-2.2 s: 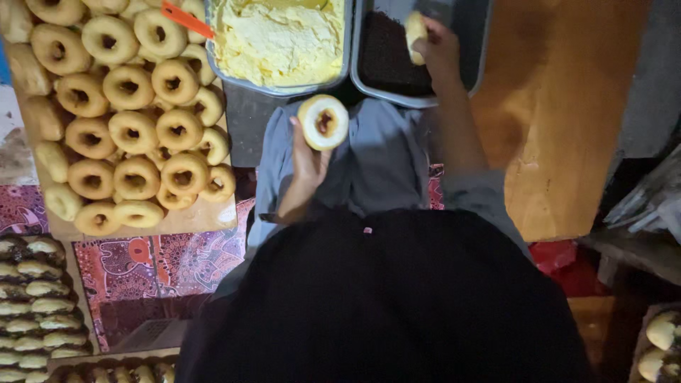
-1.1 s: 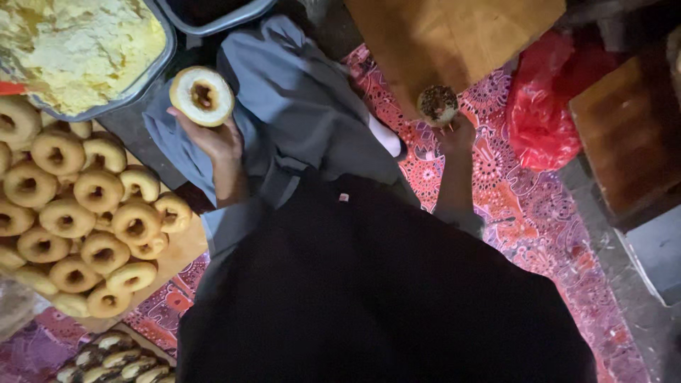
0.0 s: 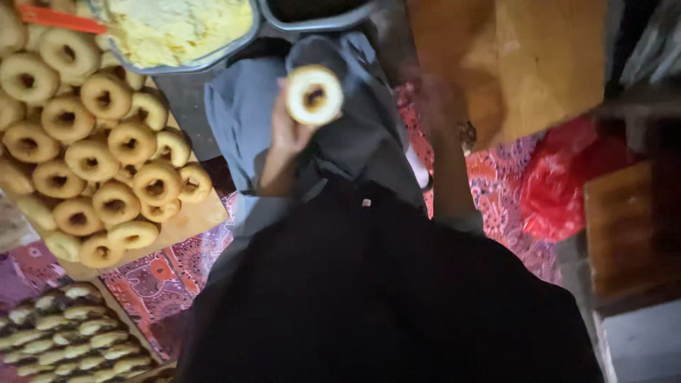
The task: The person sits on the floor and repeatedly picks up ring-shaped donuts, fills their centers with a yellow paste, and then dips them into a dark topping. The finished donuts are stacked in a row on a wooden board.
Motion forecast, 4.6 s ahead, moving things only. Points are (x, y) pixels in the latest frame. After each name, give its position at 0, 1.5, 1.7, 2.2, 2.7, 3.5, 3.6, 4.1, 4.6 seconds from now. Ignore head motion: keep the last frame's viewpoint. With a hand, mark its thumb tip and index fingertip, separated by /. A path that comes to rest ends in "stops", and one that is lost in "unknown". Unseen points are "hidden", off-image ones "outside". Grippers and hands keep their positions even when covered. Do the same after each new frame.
ring donut with cream and sprinkles: (314, 96) (469, 97) (424, 56) outside (463, 60) (455, 113) stops
left hand: (282, 84)/(314, 76) (238, 77)/(256, 63) (227, 81)/(244, 66) (216, 89)/(231, 73) (234, 79)/(252, 63) stops
right hand: (424, 85)/(428, 66) (495, 106)/(486, 87) (453, 48)/(439, 37) outside (494, 56)/(487, 46) (450, 146)/(497, 128) (436, 151)/(482, 132) (445, 150)/(485, 131) (431, 135)/(480, 109)

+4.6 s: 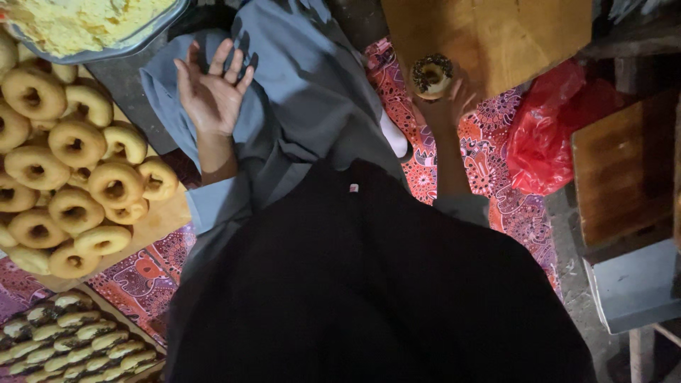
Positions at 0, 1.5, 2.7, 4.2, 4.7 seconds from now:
ring donut with cream and sprinkles: (431, 77) hidden (370, 123) hidden hidden
pale ring donut: (103, 240) (98, 253) (174, 17) outside (72, 40)
golden ring donut: (115, 185) (115, 185) (263, 100) (224, 5) (171, 79)
left hand: (175, 64)/(195, 44) (95, 260)/(93, 273) (234, 152)/(228, 140) (193, 64)/(161, 46) (103, 139)/(105, 107)
right hand: (411, 103)/(459, 69) (353, 40)/outside (189, 37)/(166, 20) outside (89, 74)/(42, 56)

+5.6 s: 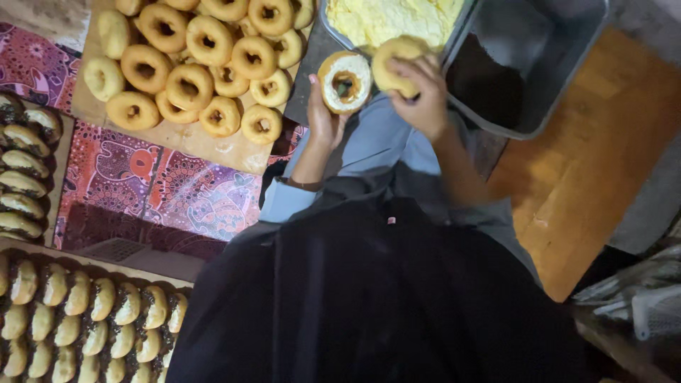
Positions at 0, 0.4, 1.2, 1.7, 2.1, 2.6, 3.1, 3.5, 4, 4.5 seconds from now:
pale ring donut: (399, 67) (400, 100) (376, 107) (425, 85) (493, 57) (489, 86) (523, 210) (499, 218) hidden hidden
golden ring donut: (345, 82) (375, 93) (354, 112) (378, 112) (378, 116) (380, 115) (389, 112) (389, 122) (458, 117) (469, 73)
left hand: (310, 79)/(338, 67) (358, 118)/(363, 111) (335, 95)/(368, 88) (353, 100)/(379, 89) (352, 104)/(379, 98) (356, 103)/(382, 98) (369, 97)/(396, 94) (373, 109)/(400, 107) (405, 103)/(416, 110) (385, 94)/(405, 93)
right hand: (383, 90)/(384, 65) (421, 90)/(401, 78) (371, 134)/(383, 104) (406, 103)/(428, 71) (496, 58)/(492, 52) (513, 84)/(510, 75) (542, 225)/(549, 214) (519, 236)/(530, 230) (499, 107)/(485, 94) (485, 77)/(489, 71)

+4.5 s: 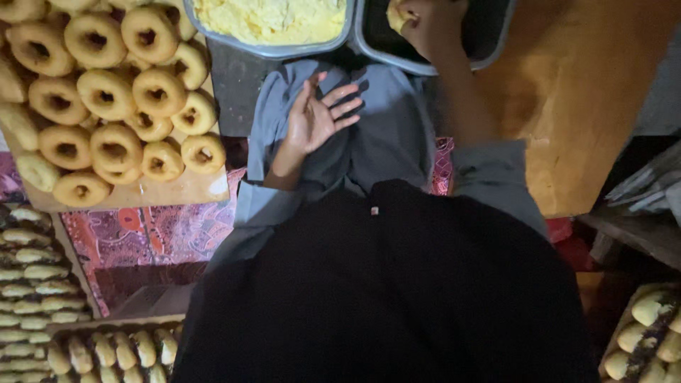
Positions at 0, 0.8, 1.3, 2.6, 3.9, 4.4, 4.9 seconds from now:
golden ring donut: (400, 15) (501, 127) (483, 146) stops
golden-brown ring donut: (162, 162) (162, 162) (162, 162) (162, 162) (298, 82) (262, 47) (258, 37)
small ring donut: (203, 153) (203, 153) (203, 153) (203, 129) (248, 109) stops
left hand: (304, 84)/(325, 75) (305, 75)/(330, 69) (304, 76)/(330, 70) (214, 118)/(221, 117) (247, 109)/(237, 105) (213, 104)/(235, 88) (212, 109)/(230, 84)
right hand: (418, 13)/(420, 4) (520, 130)/(528, 123) (491, 164)/(507, 157) (507, 115)/(519, 105) (289, 101)/(291, 78) (246, 84)/(235, 55) (246, 78)/(227, 58)

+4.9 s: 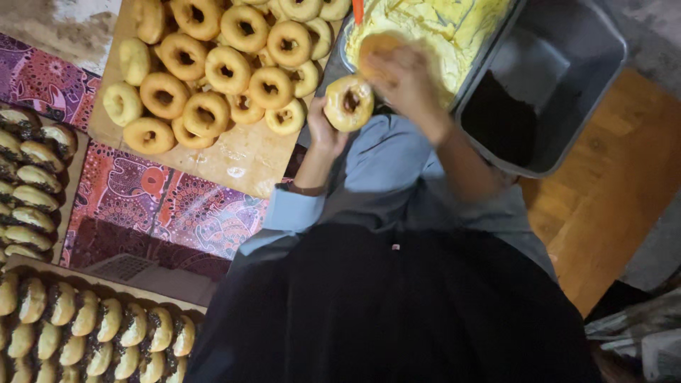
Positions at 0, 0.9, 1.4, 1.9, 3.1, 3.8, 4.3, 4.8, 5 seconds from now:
golden-brown ring donut: (381, 57) (369, 76) (387, 77) (368, 96) (441, 95) (501, 89) (581, 177) (551, 202) (553, 197)
small ring donut: (349, 103) (350, 103) (351, 102) (352, 91) (391, 107) (420, 119) (421, 116) (433, 116) (446, 137)
left hand: (323, 91)/(349, 79) (332, 91)/(352, 82) (328, 86)/(348, 81) (340, 88)/(350, 68) (364, 90)/(391, 86) (392, 107)/(415, 110) (396, 98)/(418, 100) (408, 104)/(432, 102) (429, 117)/(449, 122)
right hand: (373, 80)/(371, 57) (368, 102)/(362, 80) (376, 104)/(373, 77) (371, 103)/(380, 78) (425, 118)/(430, 91) (488, 110)/(496, 91) (585, 193)/(586, 175) (571, 208)/(565, 203) (552, 188)/(542, 181)

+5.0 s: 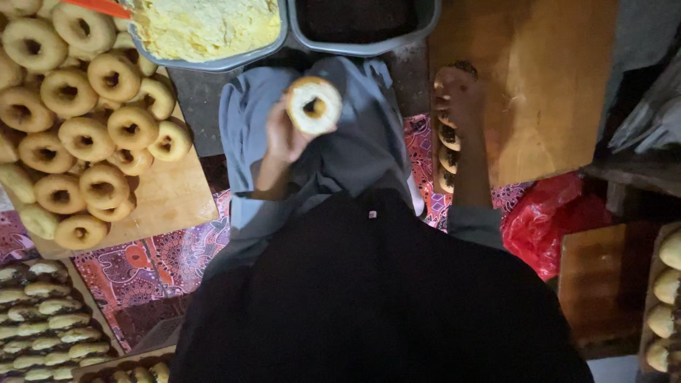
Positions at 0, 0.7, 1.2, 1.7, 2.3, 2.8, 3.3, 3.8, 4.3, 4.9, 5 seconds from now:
golden-brown ring donut: (455, 79) (455, 79) (455, 79) (455, 79) (464, 86) (461, 86) (452, 103) stops
small ring donut: (314, 106) (342, 21) (440, 37) (456, 55) (459, 58) (459, 58) (459, 59) (459, 59) (467, 60) (439, 89) (439, 89)
left hand: (285, 100)/(309, 88) (266, 101)/(283, 94) (264, 94)/(283, 86) (261, 94)/(279, 83) (263, 93)/(281, 84) (262, 92)/(280, 83) (262, 93)/(280, 83) (237, 136)/(254, 130) (257, 250)/(267, 258) (270, 245)/(273, 248) (275, 246)/(275, 248)
right hand: (454, 73)/(445, 70) (339, 28)/(333, 12) (473, 35)/(467, 26) (481, 55)/(488, 48) (456, 88)/(472, 64) (449, 90)/(474, 58) (442, 67)/(483, 31) (440, 66)/(495, 35) (451, 39)/(478, 27) (393, 26)/(412, 7) (393, 32)/(409, 15)

